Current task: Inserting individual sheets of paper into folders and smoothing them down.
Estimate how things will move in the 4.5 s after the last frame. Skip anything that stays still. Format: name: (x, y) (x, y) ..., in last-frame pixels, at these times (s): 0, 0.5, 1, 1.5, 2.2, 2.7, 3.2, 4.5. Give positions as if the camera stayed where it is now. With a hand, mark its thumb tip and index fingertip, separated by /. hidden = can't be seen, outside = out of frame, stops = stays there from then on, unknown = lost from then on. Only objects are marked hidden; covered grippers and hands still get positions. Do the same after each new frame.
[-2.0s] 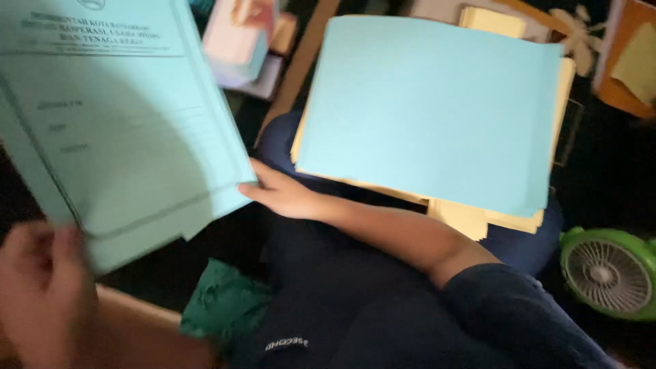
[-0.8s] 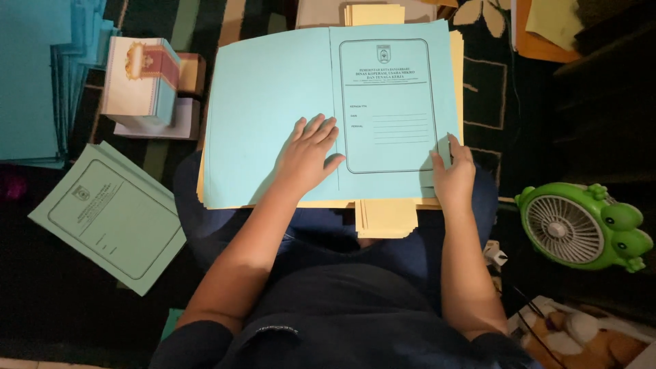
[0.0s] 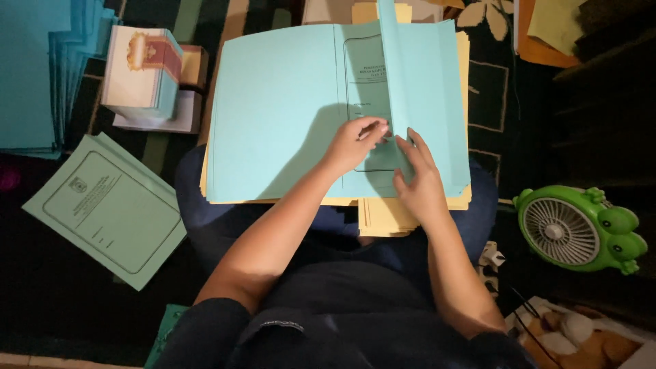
light blue printed folder: (402, 92) (399, 95) (398, 97) (373, 104) (367, 116) (367, 114) (159, 114) (112, 217)
light blue printed folder: (367, 97) (367, 97) (367, 97) (422, 111) (438, 107) (438, 108) (367, 116) (379, 113)
left hand: (386, 128)/(389, 124) (387, 130)/(390, 129) (384, 129)/(389, 130) (351, 126)/(357, 123) (328, 137)/(311, 120) (330, 141)/(315, 121) (112, 163)/(97, 147) (349, 150)/(348, 131)
right hand: (399, 173)/(397, 138) (389, 175)/(394, 139) (384, 169)/(397, 137) (455, 156)/(461, 133) (415, 172)/(416, 150) (415, 169)/(416, 150) (412, 166)/(418, 145) (430, 156)/(439, 131)

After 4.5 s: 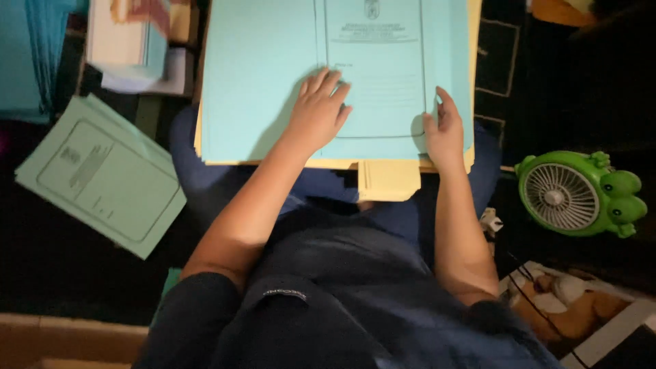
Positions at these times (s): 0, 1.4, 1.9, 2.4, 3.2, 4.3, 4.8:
light blue printed folder: (379, 70) (397, 66) (394, 64) (375, 57) (341, 65) (332, 69) (329, 70)
left hand: (348, 109)/(347, 88) (348, 123)/(341, 90) (347, 123)/(340, 89) (328, 107)/(340, 94) (344, 57)/(344, 34) stops
right hand: (432, 116)/(442, 89) (455, 130)/(464, 120) (456, 108)/(457, 90) (365, 112)/(359, 94) (330, 142)/(335, 101) (413, 113)/(453, 98) (411, 102)/(448, 82)

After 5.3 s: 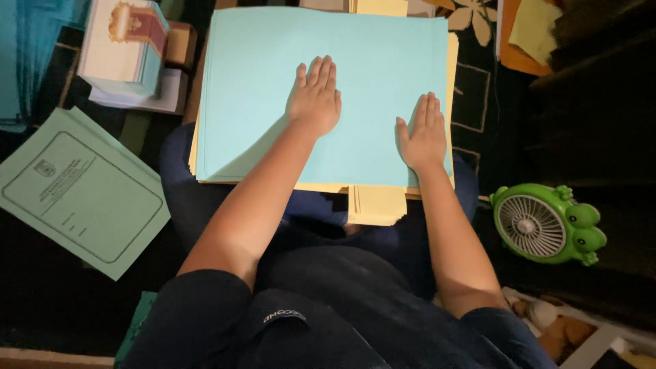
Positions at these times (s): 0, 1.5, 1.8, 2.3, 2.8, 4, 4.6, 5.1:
light blue printed folder: (82, 193) (82, 193) (82, 193) (82, 193) (82, 193) (80, 191) (59, 97) (411, 77)
light blue printed folder: (324, 97) (330, 97) (332, 92) (327, 97) (296, 108) stops
left hand: (338, 92)/(332, 65) (347, 92)/(340, 63) (346, 27)/(336, 2) (338, 128)/(334, 98) (244, 189)/(250, 177) (70, 257)/(47, 250) (62, 203)/(31, 197) (323, 132)/(324, 112)
right hand: (401, 118)/(426, 97) (402, 82)/(425, 61) (402, 79)/(427, 58) (391, 90)/(416, 66) (297, 105)/(305, 73) (154, 220)/(159, 187) (239, 163)/(237, 137) (437, 161)/(446, 147)

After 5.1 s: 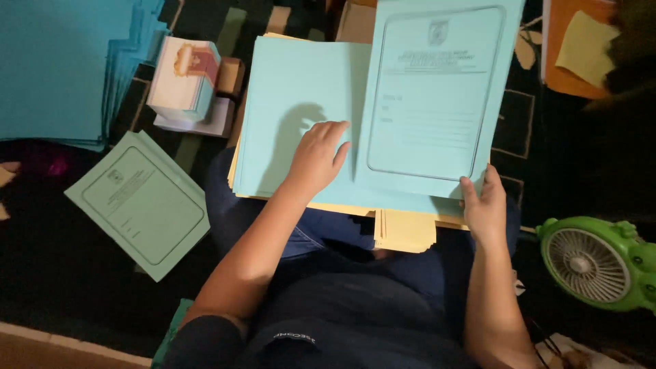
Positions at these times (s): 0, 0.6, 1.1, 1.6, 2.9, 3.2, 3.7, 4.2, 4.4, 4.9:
light blue printed folder: (436, 92) (419, 125) (415, 126) (415, 126) (362, 131) (369, 120) (359, 121) (360, 129) stops
left hand: (347, 145)/(348, 126) (365, 175)/(360, 140) (364, 180)/(360, 140) (363, 181)/(362, 140) (230, 99)/(227, 72) (344, 133)/(339, 112) (338, 138)/(336, 116) (335, 135)/(336, 114) (338, 137)/(335, 114) (345, 144)/(339, 120)
right hand: (464, 176)/(474, 161) (460, 180)/(476, 167) (460, 182)/(474, 169) (459, 183)/(473, 170) (343, 178)/(352, 150) (345, 176)/(354, 147) (344, 108)/(351, 84) (347, 104)/(355, 77) (367, 131)/(377, 109) (428, 160)/(453, 143)

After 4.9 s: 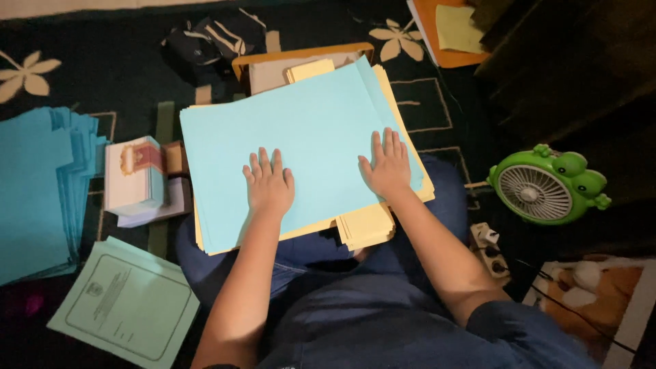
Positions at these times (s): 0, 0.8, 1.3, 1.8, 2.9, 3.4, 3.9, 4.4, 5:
left hand: (287, 171)/(276, 154) (309, 175)/(296, 150) (302, 172)/(289, 150) (304, 159)/(296, 141) (307, 147)/(295, 125) (328, 188)/(319, 162) (295, 113)/(277, 97) (285, 117)/(269, 102) (249, 251)/(239, 239)
right hand: (360, 156)/(376, 136) (337, 91)/(350, 70) (345, 112)/(358, 90) (360, 153)/(379, 130) (364, 148)/(381, 124) (363, 154)/(381, 132) (351, 118)/(364, 94) (305, 126)/(314, 99) (286, 215)/(279, 185)

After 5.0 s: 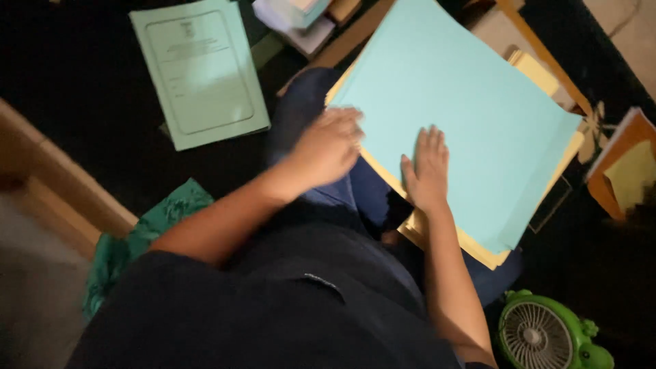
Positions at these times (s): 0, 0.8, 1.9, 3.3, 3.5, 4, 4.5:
light blue printed folder: (200, 74) (203, 73) (200, 78) outside (315, 46) (498, 166) (505, 167)
left hand: (358, 151)/(362, 135) (195, 125)/(160, 120) (159, 128)/(152, 121) (100, 63)/(97, 44) (270, 124)/(251, 112) (429, 163)/(443, 149) (435, 179)/(450, 151)
right hand: (403, 158)/(423, 131) (244, 133)/(262, 107) (232, 122)/(250, 119) (255, 79)/(272, 49) (406, 139)/(414, 126) (511, 223)/(519, 216) (515, 224)/(522, 216)

